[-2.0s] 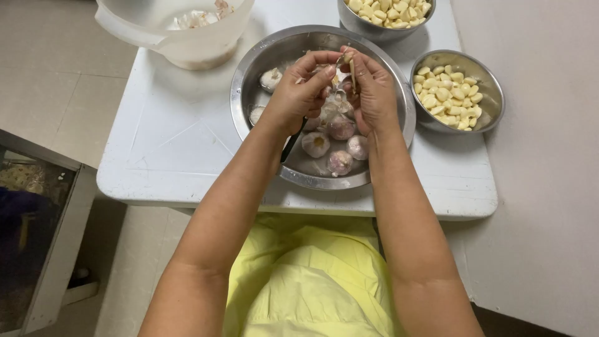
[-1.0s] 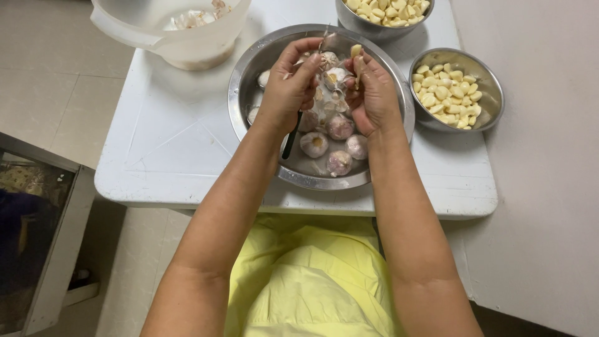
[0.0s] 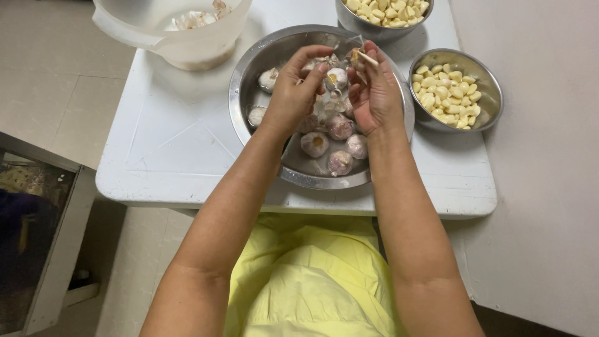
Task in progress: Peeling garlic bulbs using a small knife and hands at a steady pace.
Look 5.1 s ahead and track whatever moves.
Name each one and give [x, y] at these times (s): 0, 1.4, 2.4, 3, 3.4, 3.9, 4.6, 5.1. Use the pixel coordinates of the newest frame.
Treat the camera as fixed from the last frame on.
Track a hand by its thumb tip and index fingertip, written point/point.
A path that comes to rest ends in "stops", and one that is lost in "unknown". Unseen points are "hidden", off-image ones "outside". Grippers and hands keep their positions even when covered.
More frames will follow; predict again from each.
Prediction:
small knife with dark green handle: [305, 114] hidden [313, 104] [310, 105] [308, 107] stops
garlic bulb remnant with stem: [358, 58] [343, 62] [332, 61] [340, 62] [331, 61] [337, 60] [339, 57] [331, 58]
left hand: [327, 65]/[333, 53] [336, 75]/[344, 58] [332, 65]/[333, 65] [336, 72]/[344, 63] [330, 65]/[332, 67] [327, 61]/[320, 70] [335, 69]/[337, 66] [328, 65]/[326, 73]
right hand: [367, 52]/[367, 44] [346, 63]/[346, 51] [335, 68]/[340, 52] [347, 63]/[350, 52] [337, 64]/[340, 51] [341, 62]/[341, 45] [346, 59]/[348, 53] [339, 64]/[339, 55]

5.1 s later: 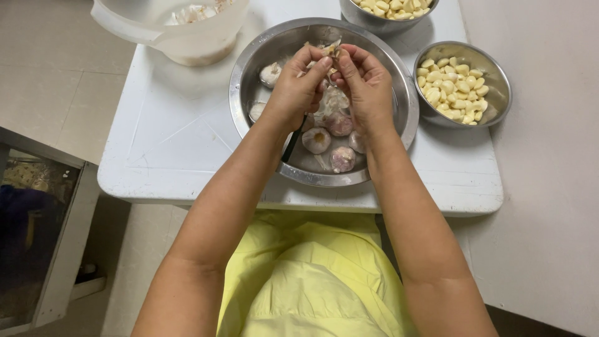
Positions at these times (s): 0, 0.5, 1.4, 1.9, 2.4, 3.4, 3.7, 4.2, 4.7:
small knife with dark green handle: [307, 105] [304, 108] [293, 102] [297, 99] [302, 96] [302, 95] [302, 94] [312, 97] [313, 98]
garlic bulb remnant with stem: [332, 51] [337, 58] [305, 45] hidden hidden hidden hidden hidden hidden
slender garlic clove: hidden hidden [349, 55] [342, 57] [333, 60] [334, 61] [336, 64] [353, 52] [356, 55]
left hand: [329, 59]/[327, 67] [335, 64]/[332, 71] [301, 54]/[306, 48] [318, 54]/[303, 42] [334, 63]/[329, 70] [334, 57]/[334, 75] [343, 68]/[335, 67] [340, 72]/[347, 41] [343, 79]/[354, 50]
right hand: [340, 58]/[341, 48] [344, 58]/[344, 52] [354, 57]/[353, 44] [344, 61]/[346, 49] [336, 65]/[335, 53] [348, 68]/[340, 55] [339, 61]/[337, 58] [358, 52]/[358, 39] [360, 52]/[359, 41]

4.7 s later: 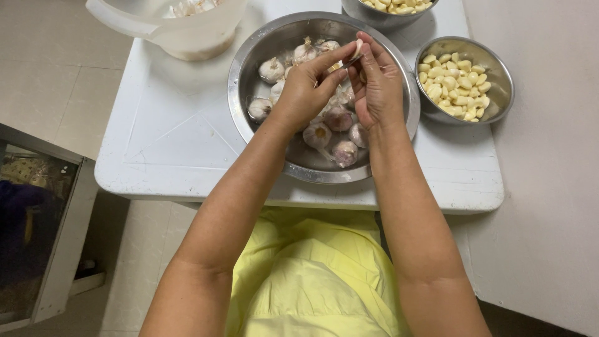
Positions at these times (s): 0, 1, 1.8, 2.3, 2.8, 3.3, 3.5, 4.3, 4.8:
small knife with dark green handle: [314, 94] hidden [311, 95] [308, 97] [304, 98] [305, 98] [305, 98] [302, 97] [301, 102]
slender garlic clove: [358, 50] [347, 52] [349, 47] [349, 49] [347, 45] [345, 47] [346, 49] [385, 42] hidden
left hand: [344, 75]/[355, 45] [326, 52]/[333, 28] [341, 64]/[351, 42] [338, 60]/[350, 43] [332, 56]/[343, 39] [338, 60]/[346, 48] [334, 56]/[345, 47] [319, 46]/[324, 31] [321, 51]/[319, 51]
right hand: [362, 47]/[361, 35] [348, 55]/[350, 40] [348, 52]/[354, 41] [351, 52]/[353, 38] [350, 51]/[352, 38] [346, 51]/[350, 38] [350, 51]/[356, 37] [395, 42]/[384, 38] [365, 64]/[368, 42]

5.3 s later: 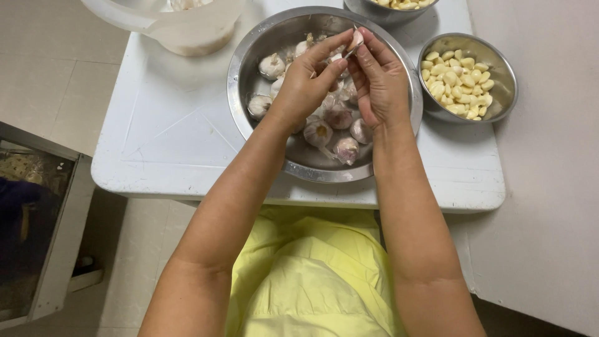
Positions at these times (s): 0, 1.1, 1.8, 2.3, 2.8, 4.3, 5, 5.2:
small knife with dark green handle: [314, 90] [313, 90] [309, 95] [309, 96] [308, 98] [298, 90] [284, 75] [283, 72]
pale pink garlic clove: [357, 39] [358, 43] [352, 44] [355, 45] [364, 43] [432, 31] hidden hidden
bunch of garlic skins: [334, 95] [334, 95] [334, 95] [334, 95] [334, 95] [334, 95] [327, 84] [326, 81]
left hand: [346, 63]/[353, 31] [341, 58]/[356, 36] [340, 56]/[349, 39] [339, 53]/[348, 46] [339, 54]/[349, 46] [309, 37]/[313, 23] [277, 22]/outside [270, 18]/outside
right hand: [357, 48]/[362, 31] [355, 47]/[362, 32] [344, 54]/[355, 37] [356, 46]/[356, 31] [365, 45]/[360, 32] [437, 41]/[430, 29] [327, 66]/[329, 41] [297, 72]/[291, 46]

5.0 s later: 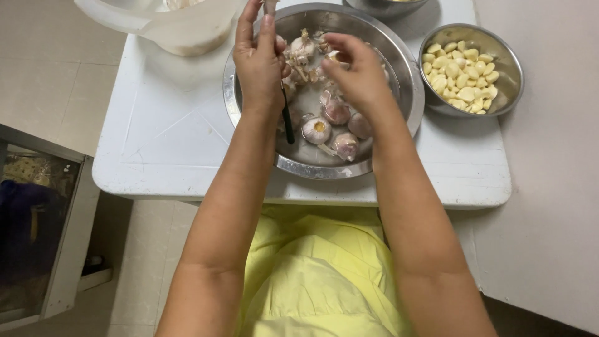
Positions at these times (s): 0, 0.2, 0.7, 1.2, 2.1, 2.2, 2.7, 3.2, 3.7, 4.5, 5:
small knife with dark green handle: [279, 73] [277, 70] [269, 44] [261, 65] [267, 70] [265, 69] [184, 73] [135, 99] [277, 86] [313, 70] [319, 66]
bunch of garlic skins: [321, 80] [319, 77] [315, 71] [320, 102] [302, 8] [300, 5] outside hidden hidden hidden hidden
pink-streaked garlic bulb: [325, 43] [325, 43] [325, 43] [325, 43] [325, 43] [325, 43] [325, 43] [326, 43] [328, 42] [354, 30] [352, 26]
left hand: [270, 19]/outside [262, 15]/outside [301, 8]/outside [288, 46]/[301, 33] outside/[302, 4] outside [172, 12]/outside [111, 41]/[127, 27] [284, 53]/[286, 37] [331, 48]/[342, 32] [334, 59]/[343, 45]
right hand: [322, 63]/[324, 37] [292, 69]/[286, 43] [321, 65]/[313, 63] [324, 111]/[317, 100] [312, 4]/[313, 8] [315, 1]/[313, 6] outside outside [324, 53]/[317, 39] [353, 35]/[359, 6] [360, 26]/[363, 7]

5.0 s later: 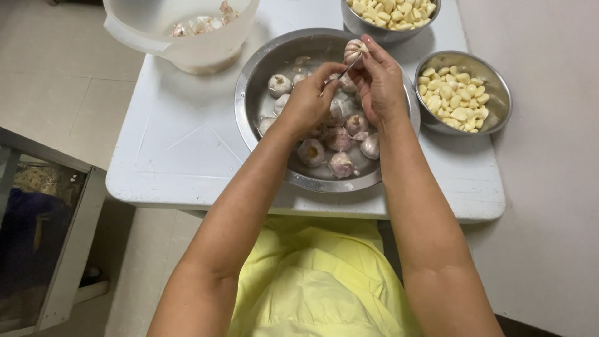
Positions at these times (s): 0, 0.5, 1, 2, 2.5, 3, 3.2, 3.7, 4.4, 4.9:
small knife with dark green handle: [324, 88] [321, 93] [319, 95] [298, 95] [310, 104] [305, 96] [308, 92] [308, 86] [315, 90] [320, 91]
pink-streaked garlic bulb: [355, 52] [356, 54] [351, 54] [341, 82] [335, 98] [335, 98] hidden hidden hidden hidden
reddish garlic clove: hidden hidden hidden [306, 52] [330, 68] [330, 70] [333, 70] [332, 70] [342, 65] [342, 68]
left hand: [338, 82]/[346, 70] [333, 85]/[342, 55] [335, 79]/[339, 43] [300, 57]/[313, 55] [327, 71]/[323, 88] [329, 69]/[327, 72] [329, 71]/[327, 75] [323, 60]/[321, 63] [325, 60]/[335, 61] [337, 78]/[343, 57]
right hand: [362, 53]/[364, 36] [359, 59]/[362, 38] [357, 58]/[355, 44] [352, 79]/[334, 71] [336, 71]/[336, 49] [327, 74]/[327, 62] [327, 74]/[327, 67] [334, 72]/[335, 62] [346, 62]/[349, 59] [347, 65]/[349, 60]

